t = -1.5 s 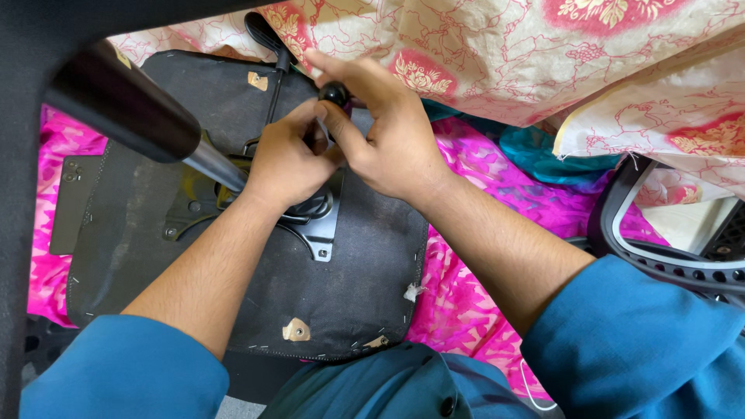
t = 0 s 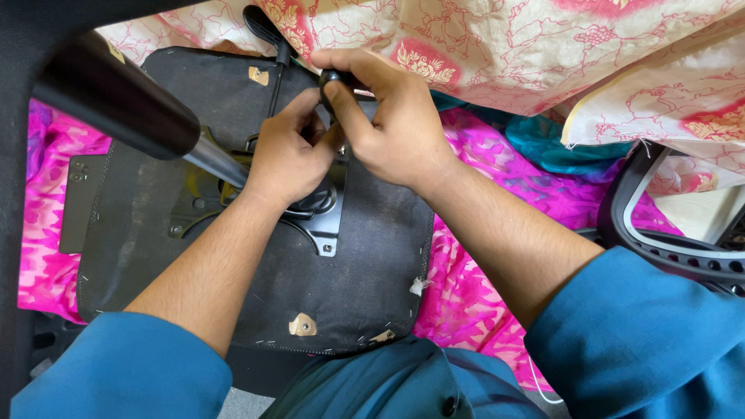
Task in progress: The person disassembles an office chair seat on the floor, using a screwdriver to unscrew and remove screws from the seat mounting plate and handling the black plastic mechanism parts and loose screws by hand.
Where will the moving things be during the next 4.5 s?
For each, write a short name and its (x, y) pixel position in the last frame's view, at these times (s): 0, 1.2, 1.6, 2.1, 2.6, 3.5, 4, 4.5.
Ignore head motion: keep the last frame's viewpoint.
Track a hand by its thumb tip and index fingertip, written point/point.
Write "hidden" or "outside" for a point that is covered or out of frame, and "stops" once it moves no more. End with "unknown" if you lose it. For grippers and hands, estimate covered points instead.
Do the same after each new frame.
left hand: (346, 128)/(333, 111) (340, 135)/(329, 96) (340, 131)/(335, 108) (345, 130)/(334, 103) (349, 133)/(326, 111) (343, 127)/(334, 110) (338, 133)/(332, 95) (339, 135)/(330, 108)
right hand: (336, 91)/(318, 60) (315, 117)/(306, 84) (355, 95)/(318, 68) (339, 89)/(336, 37) (323, 99)/(319, 65) (328, 97)/(308, 53) (319, 104)/(303, 71) (318, 101)/(307, 74)

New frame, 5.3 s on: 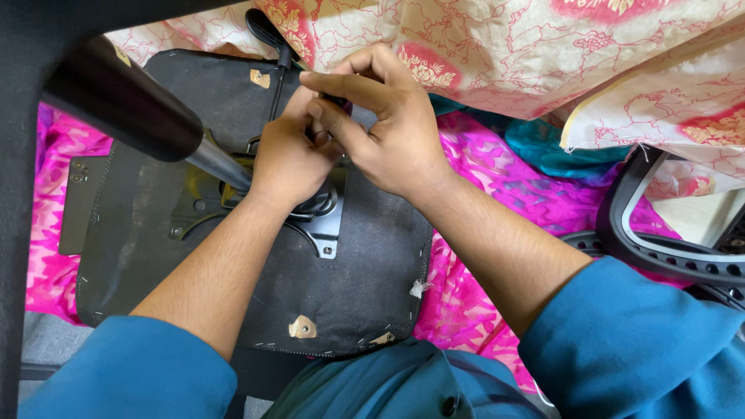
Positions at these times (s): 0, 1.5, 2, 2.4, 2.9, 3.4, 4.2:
left hand: (340, 138)/(330, 100) (344, 134)/(342, 113) (348, 136)/(328, 122) (344, 132)/(326, 115) (344, 125)/(322, 121) (348, 133)/(325, 100) (348, 138)/(320, 109)
right hand: (320, 111)/(309, 80) (330, 98)/(327, 61) (316, 108)/(322, 71) (325, 97)/(338, 62) (338, 84)/(323, 60) (319, 96)/(339, 62) (323, 102)/(324, 64)

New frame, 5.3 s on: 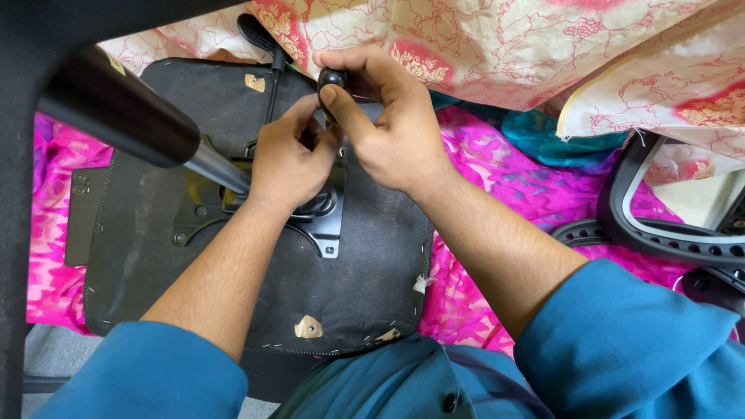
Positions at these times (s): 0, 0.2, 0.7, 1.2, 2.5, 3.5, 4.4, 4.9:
left hand: (342, 130)/(331, 105) (345, 129)/(328, 114) (307, 117)/(328, 99) (324, 127)/(332, 126) (335, 158)/(350, 150) (332, 155)/(333, 156) (336, 156)/(335, 162) (335, 165)/(337, 169)
right hand: (332, 94)/(326, 61) (344, 90)/(319, 61) (332, 91)/(320, 44) (325, 110)/(309, 67) (353, 93)/(337, 37) (324, 97)/(318, 56) (340, 98)/(309, 56) (339, 99)/(318, 53)

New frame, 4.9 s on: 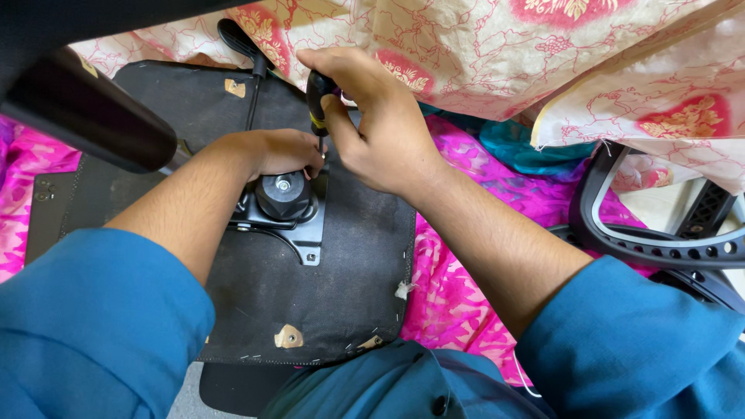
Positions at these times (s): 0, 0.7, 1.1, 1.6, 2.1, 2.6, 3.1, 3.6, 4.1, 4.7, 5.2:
black and yellow screwdriver: (318, 116) (412, 95) (413, 110) (403, 131) (436, 165) (438, 176) (439, 200) (442, 232) (502, 238) (533, 230) (535, 226)
silver mounting screw: (321, 157) (328, 157) (342, 142) (365, 117) (399, 168) (404, 193) (418, 216) (421, 250) (482, 242) (498, 237) (505, 235)
left hand: (318, 170)/(320, 174) (326, 168)/(328, 160) (326, 162)/(322, 153) (357, 112)/(353, 124) (395, 170)/(391, 164) (403, 194)/(403, 182) (420, 217)/(411, 199) (423, 251)/(417, 241) (363, 236)/(354, 222) (364, 233)/(353, 224) (459, 286)/(451, 240)
right hand: (323, 105)/(302, 59) (421, 50)/(447, 32) (422, 78)/(446, 58) (425, 141)/(434, 144) (416, 167)/(403, 177) (419, 192)/(414, 191) (419, 214)/(414, 219) (423, 251)/(418, 251) (484, 246)/(478, 252) (512, 239)/(508, 240) (513, 244)/(510, 240)

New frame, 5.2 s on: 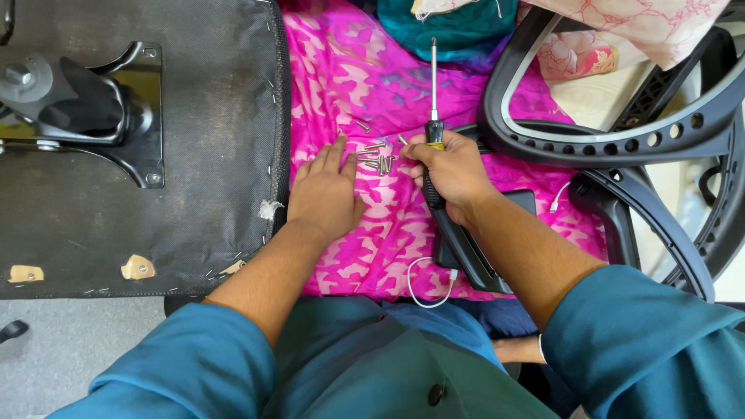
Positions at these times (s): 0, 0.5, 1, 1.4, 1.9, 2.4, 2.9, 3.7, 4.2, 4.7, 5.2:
black and yellow screwdriver: (434, 128) (403, 128) (376, 129) (312, 148) (270, 132) (155, 79) (137, 71) (38, 82) (2, 70) (26, 79) (159, 111)
chair mechanism with gas lift and base: (17, 99) (17, 99) (17, 99) (17, 99) (17, 99) outside outside outside outside outside outside
left hand: (358, 202)/(350, 151) (352, 166)/(352, 131) (267, 161)/(245, 134) (243, 218)/(190, 184) (189, 196)/(154, 178) outside outside outside outside outside outside
right hand: (410, 150)/(407, 146) (386, 139)/(378, 146) (361, 142)/(356, 149) (307, 168)/(306, 171) (250, 151)/(263, 162) (120, 88)/(134, 91) (100, 76)/(110, 86) outside/(20, 90) outside outside/(7, 102) (138, 119)/(142, 132)

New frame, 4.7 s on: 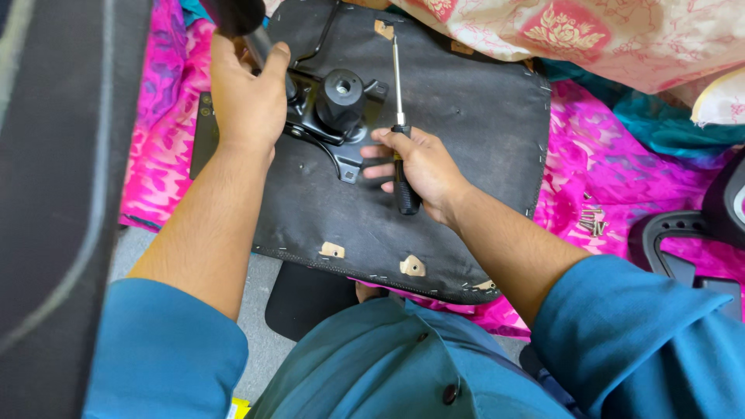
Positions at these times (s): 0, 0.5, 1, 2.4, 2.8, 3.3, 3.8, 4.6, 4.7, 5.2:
black and yellow screwdriver: (400, 128) (472, 164) (592, 209) (598, 205) (613, 172) (619, 163) (580, 182) (603, 200) (593, 182) (553, 147)
small bunch of silver screws: (592, 220) (592, 220) hidden (592, 203) (613, 171) (618, 161) (564, 185) (600, 222) (605, 228) (637, 261)
silver screw: hidden hidden hidden hidden (582, 168) (565, 155) (500, 188) (468, 209) (462, 203) (420, 195)
left hand: (285, 44)/(254, 21) (335, 143)/(325, 157) (481, 197)/(461, 209) (505, 212)/(491, 216) (575, 186)/(566, 163) (575, 167)/(574, 158) (511, 196)/(499, 198) (478, 212)/(474, 208) (470, 207)/(469, 202) (427, 198)/(419, 184)
right hand: (382, 133)/(372, 140) (456, 167)/(447, 176) (568, 213)/(562, 211) (583, 212)/(596, 214) (592, 171)/(591, 182) (595, 157)/(574, 160) (549, 189)/(551, 194) (582, 215)/(578, 207) (574, 204)/(595, 161) (567, 160)/(621, 105)

